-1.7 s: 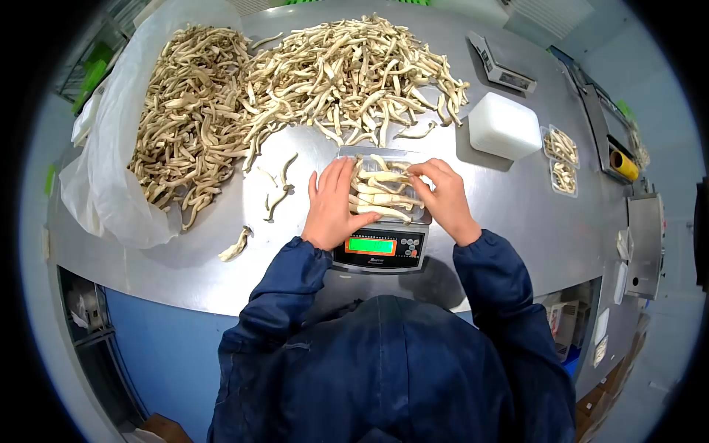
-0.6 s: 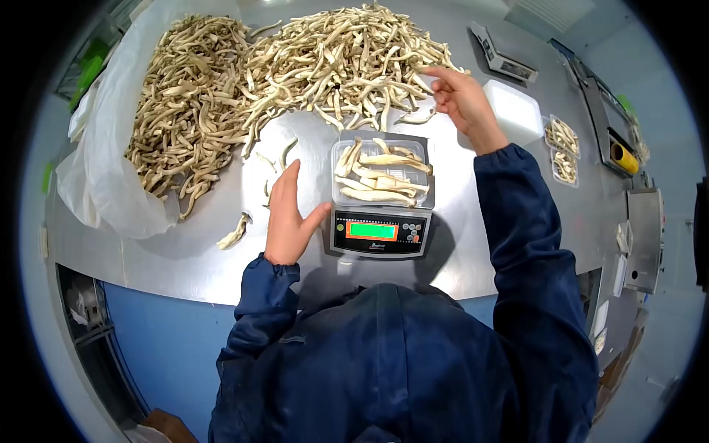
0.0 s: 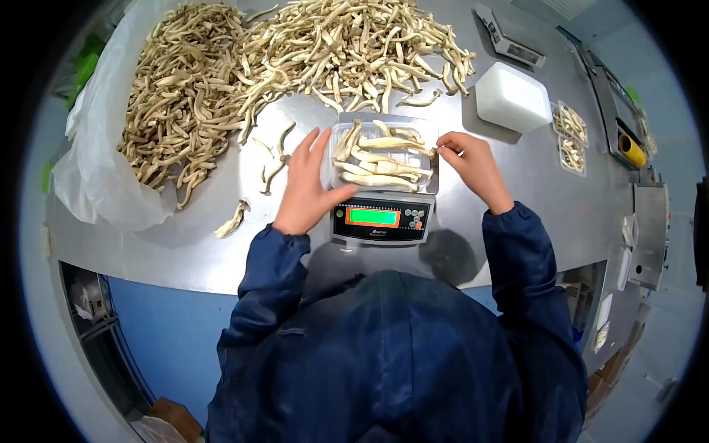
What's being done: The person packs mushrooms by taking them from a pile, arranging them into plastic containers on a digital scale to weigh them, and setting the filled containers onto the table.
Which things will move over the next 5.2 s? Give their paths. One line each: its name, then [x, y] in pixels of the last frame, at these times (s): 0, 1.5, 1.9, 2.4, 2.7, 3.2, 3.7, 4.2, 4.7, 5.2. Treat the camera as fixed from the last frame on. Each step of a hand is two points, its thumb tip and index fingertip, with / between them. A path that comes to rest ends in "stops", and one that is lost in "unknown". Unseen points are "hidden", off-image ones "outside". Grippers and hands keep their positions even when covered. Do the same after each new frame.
clear plastic container: [383, 156] [372, 149] [363, 151] [364, 150] [361, 151] [357, 150] [357, 148] [356, 149] [360, 149] [370, 149]
pale mushroom: [349, 141] [333, 138] [317, 117] [347, 126] hidden hidden hidden hidden hidden hidden
left hand: [350, 187]/[328, 132] [335, 159]/[326, 129] [310, 136]/[311, 117] [324, 124]/[336, 115] [350, 192]/[335, 124] [355, 188]/[333, 122] unknown
right hand: [443, 150]/[441, 144] [415, 140]/[414, 131] [403, 138]/[404, 135] [401, 131]/[400, 122] [361, 178]/[348, 128] [383, 175]/[374, 121] [383, 164]/[380, 151] [379, 168]/[374, 141] [376, 160]/[373, 117] [412, 115]/[409, 115]

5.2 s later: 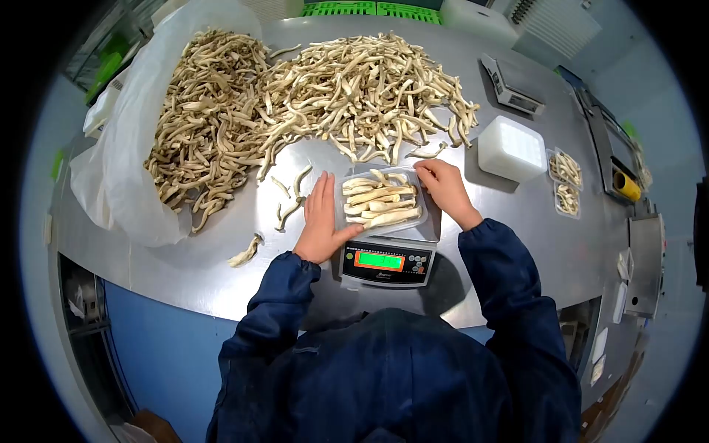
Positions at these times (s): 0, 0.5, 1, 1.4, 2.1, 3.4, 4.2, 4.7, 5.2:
clear plastic container: [382, 200] [390, 203] [562, 215] [583, 227] [579, 199] [577, 193] stops
clear plastic container: hidden hidden hidden hidden hidden hidden hidden [519, 135] [478, 150]
left hand: [359, 226]/[330, 176] [304, 228]/[282, 199] [289, 210]/[274, 186] [275, 211]/[258, 187] [275, 208]/[256, 184] [256, 230]/[234, 207] [265, 229]/[241, 206] [268, 231]/[239, 205] [442, 174]/[451, 150]
right hand: [420, 170]/[418, 168] [420, 179]/[420, 177] [569, 242]/[568, 241] [572, 245]/[574, 244] [568, 203]/[568, 205] [525, 165]/[527, 167] [525, 163]/[524, 158] [537, 143]/[537, 138] [498, 130]/[486, 127]

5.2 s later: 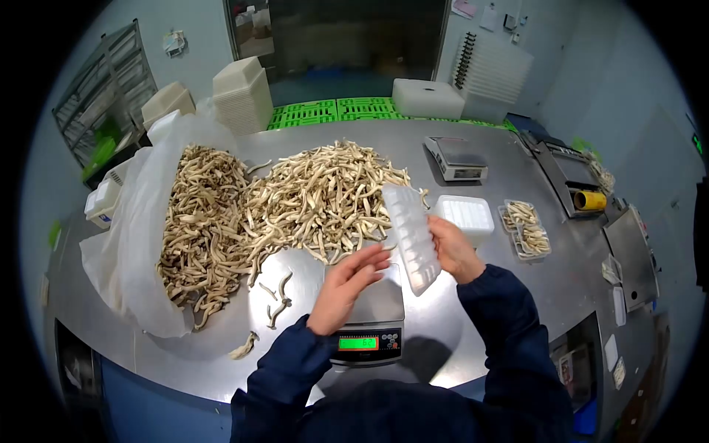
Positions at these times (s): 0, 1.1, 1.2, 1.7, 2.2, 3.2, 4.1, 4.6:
clear plastic container: [410, 238] [396, 261] [399, 258] [404, 261] [380, 244] [361, 301] stops
clear plastic container: [413, 238] [403, 260] [406, 258] [410, 260] [400, 272] [467, 211] stops
left hand: [372, 266]/[380, 246] [375, 268]/[385, 257] [371, 267]/[383, 255] [387, 276]/[392, 261] [359, 246]/[360, 241] [357, 327]/[369, 318] outside [292, 351]/[288, 335]
right hand: [422, 217]/[413, 218] [409, 236]/[401, 239] [410, 235]/[401, 235] [414, 243]/[404, 239] [412, 254]/[389, 253] [459, 237]/[461, 227] [431, 310]/[426, 308] [436, 298]/[433, 293]

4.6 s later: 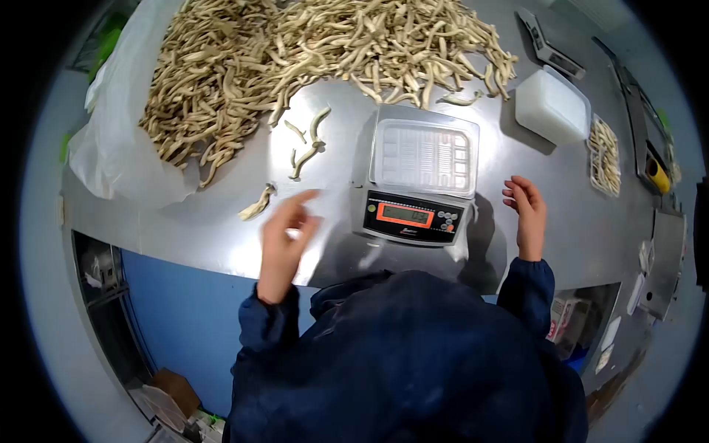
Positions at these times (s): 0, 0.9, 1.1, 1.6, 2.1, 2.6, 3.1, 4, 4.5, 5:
few thin mushrooms: [308, 142] [335, 130] [344, 105] hidden hidden hidden hidden hidden hidden hidden
bunch of pale mushrooms: hidden hidden [418, 82] [411, 75] [420, 59] [437, 24] [444, 21] hidden hidden hidden
handful of pale mushrooms: hidden hidden hidden hidden hidden hidden [422, 87] [425, 140] [428, 159] [428, 159]
left hand: [319, 224]/[315, 199] [341, 144]/[304, 112] [356, 114]/[329, 83] [385, 57]/[358, 56] [399, 24]/[404, 36] outside/[423, 6] [375, 10]/[394, 28] [376, 70]/[416, 93] [399, 86]/[415, 104] [340, 105]/[372, 116]
right hand: [516, 189]/[511, 180] [494, 182]/[496, 163] [501, 118]/[497, 116] [433, 52]/[432, 62] [417, 39]/[413, 42] [433, 16]/[427, 18] [474, 13]/[467, 17] [448, 151]/[431, 111] [440, 136]/[428, 116] [507, 108]/[503, 107]

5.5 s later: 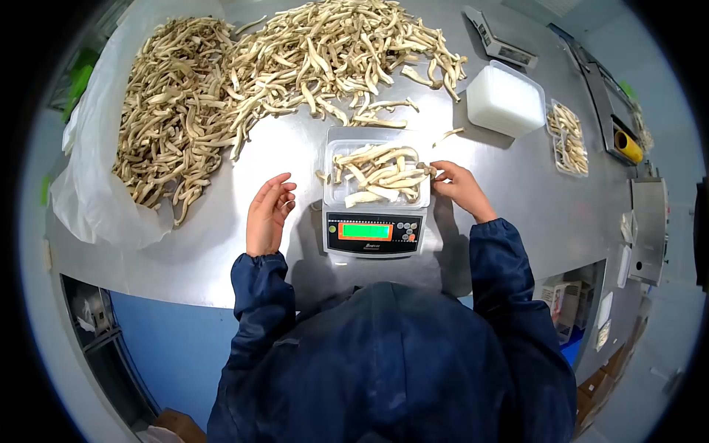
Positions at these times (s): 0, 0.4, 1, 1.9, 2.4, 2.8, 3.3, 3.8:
brown-capped mushroom: [409, 175] [459, 145] [457, 113] hidden hidden hidden hidden hidden
small thin mushroom: [322, 177] [322, 177] [281, 183] [278, 127] hidden hidden hidden hidden
left hand: [278, 185]/[287, 175] [303, 195]/[305, 170] [283, 177]/[288, 174] [282, 129]/[288, 128] [374, 152]/[372, 145] [357, 154]/[359, 144] [376, 160]/[378, 146] [368, 166]/[368, 155]
right hand: [438, 183]/[430, 170] [460, 166]/[456, 162] [458, 124]/[458, 127] [459, 130]/[451, 126] [456, 141]/[446, 136] [389, 178]/[389, 170] [388, 156]/[390, 147] [412, 130]/[412, 129]

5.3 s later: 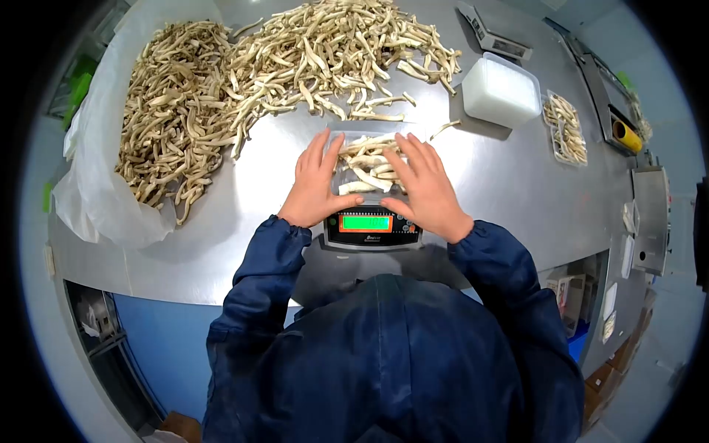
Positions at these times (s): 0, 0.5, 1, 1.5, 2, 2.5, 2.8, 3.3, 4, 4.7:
left hand: [359, 199]/[341, 136] [357, 192]/[352, 145] [362, 193]/[352, 137] [355, 200]/[344, 141] [347, 174]/[349, 157] [343, 181]/[350, 149] [346, 185]/[357, 173] [347, 182]/[355, 173] [355, 184]/[354, 177] [355, 190]/[336, 143]
right hand: [387, 199]/[389, 150] [391, 191]/[381, 146] [388, 184]/[391, 168] [403, 178]/[401, 163] [409, 170]/[410, 164] [401, 157]/[400, 145] [414, 183]/[423, 176] [416, 183]/[423, 178] [407, 167]/[411, 163] [382, 169]/[378, 161]

